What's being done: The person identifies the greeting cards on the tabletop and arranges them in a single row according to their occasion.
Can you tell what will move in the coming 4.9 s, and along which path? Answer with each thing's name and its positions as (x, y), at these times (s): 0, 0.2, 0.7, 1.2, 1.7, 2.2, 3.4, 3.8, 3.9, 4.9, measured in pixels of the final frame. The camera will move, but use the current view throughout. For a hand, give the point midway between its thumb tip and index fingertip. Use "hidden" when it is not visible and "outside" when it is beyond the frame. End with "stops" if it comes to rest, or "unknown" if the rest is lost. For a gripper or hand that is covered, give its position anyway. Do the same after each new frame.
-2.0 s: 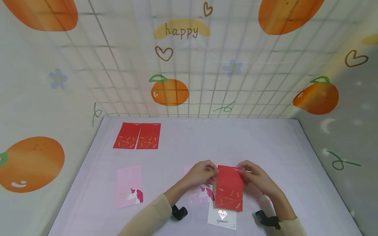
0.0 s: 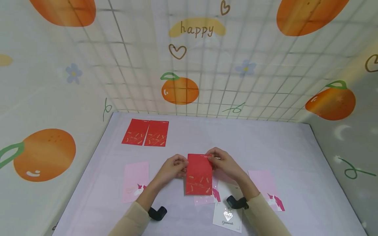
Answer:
red greeting card with gold pattern: (199, 174) (201, 171) (201, 168) (201, 168) (198, 162) (197, 162) (185, 141) (182, 136) (182, 135) (178, 134)
left hand: (187, 163) (188, 166) (189, 174) (189, 174) (186, 169) (185, 168) (173, 145) (171, 139) (171, 138) (168, 138)
right hand: (206, 157) (207, 155) (208, 151) (208, 151) (209, 159) (209, 166) (196, 145) (192, 139) (191, 139) (187, 136)

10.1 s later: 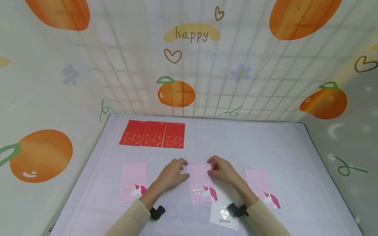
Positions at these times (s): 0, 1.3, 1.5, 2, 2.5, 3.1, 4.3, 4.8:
pink unicorn greeting card: (201, 184) (202, 184) (202, 184) (202, 183) (201, 181) (203, 173) (202, 167) (199, 161)
right hand: (207, 167) (209, 166) (209, 166) (208, 165) (208, 164) (212, 157) (212, 152) (209, 165)

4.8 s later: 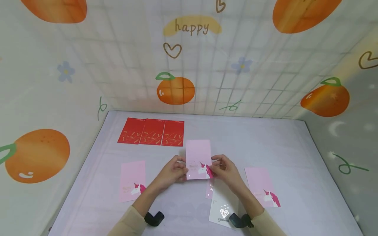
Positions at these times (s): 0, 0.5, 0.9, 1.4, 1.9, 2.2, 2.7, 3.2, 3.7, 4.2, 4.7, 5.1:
pink unicorn greeting card: (199, 159) (198, 158) (199, 154) (198, 138) stops
left hand: (186, 165) (185, 164) (185, 159) (186, 143) (186, 138) (186, 138) (186, 138) (186, 138) (188, 140) (188, 150) (187, 157) (194, 158)
right hand: (209, 163) (208, 164) (209, 158) (208, 143) (206, 139) (205, 137) (205, 138) (205, 138) (208, 139) (214, 145) (218, 152) (224, 155)

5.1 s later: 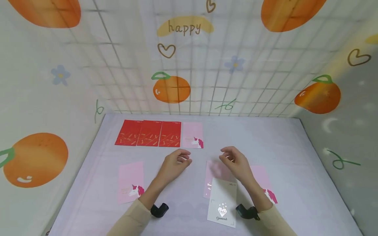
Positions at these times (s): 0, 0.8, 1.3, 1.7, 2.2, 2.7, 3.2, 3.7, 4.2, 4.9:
pink unicorn greeting card: (262, 182) (262, 182) (262, 182) (262, 182) (262, 182) (262, 182) (260, 183) (259, 181) (254, 175) (229, 174)
left hand: (190, 157) (222, 159) (240, 165) (241, 167) (242, 168) (242, 169) (243, 168) (244, 166) (239, 159) (216, 156)
right hand: (219, 154) (251, 157) (263, 162) (262, 166) (261, 167) (261, 168) (262, 166) (264, 163) (262, 158) (238, 157)

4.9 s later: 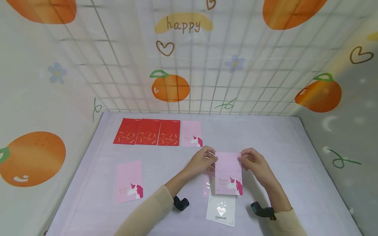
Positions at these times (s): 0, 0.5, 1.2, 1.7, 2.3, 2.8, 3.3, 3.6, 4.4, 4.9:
pink unicorn greeting card: (229, 174) (212, 172) (196, 174) (196, 170) (197, 161) (197, 161) (194, 157) (193, 156) (193, 154) (197, 149)
left hand: (215, 156) (199, 155) (183, 157) (183, 158) (184, 167) (184, 167) (181, 164) (180, 163) (180, 161) (185, 154)
right hand: (238, 156) (222, 156) (205, 155) (206, 152) (207, 144) (207, 145) (206, 149) (205, 156) (204, 159) (209, 154)

